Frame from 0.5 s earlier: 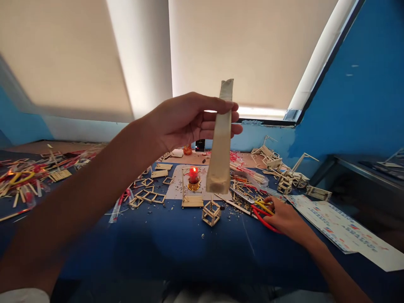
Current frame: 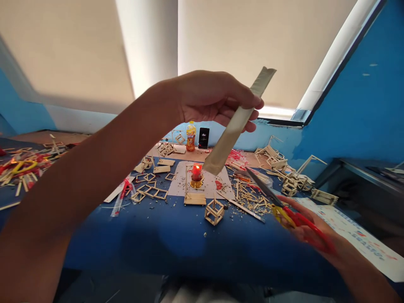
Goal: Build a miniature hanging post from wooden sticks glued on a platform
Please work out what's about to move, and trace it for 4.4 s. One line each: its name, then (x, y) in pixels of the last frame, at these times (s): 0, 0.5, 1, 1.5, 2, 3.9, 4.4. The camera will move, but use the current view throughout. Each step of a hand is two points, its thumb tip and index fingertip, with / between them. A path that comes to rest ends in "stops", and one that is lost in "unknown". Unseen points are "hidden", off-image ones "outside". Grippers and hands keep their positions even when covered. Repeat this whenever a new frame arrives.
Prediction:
long beige paper sleeve: (239, 121) (239, 127) (241, 135) (243, 143) (243, 146) hidden hidden
scissors with red and yellow handles: (282, 208) (307, 194) (293, 180) (280, 168) (266, 162) (265, 193) (264, 197)
left hand: (261, 100)/(264, 112) (260, 115)/(262, 123) (262, 128)/(261, 134) (265, 138)/(264, 144) (260, 143)/(262, 147) unknown
right hand: (291, 220)/(275, 198) (310, 223)/(295, 183) unknown

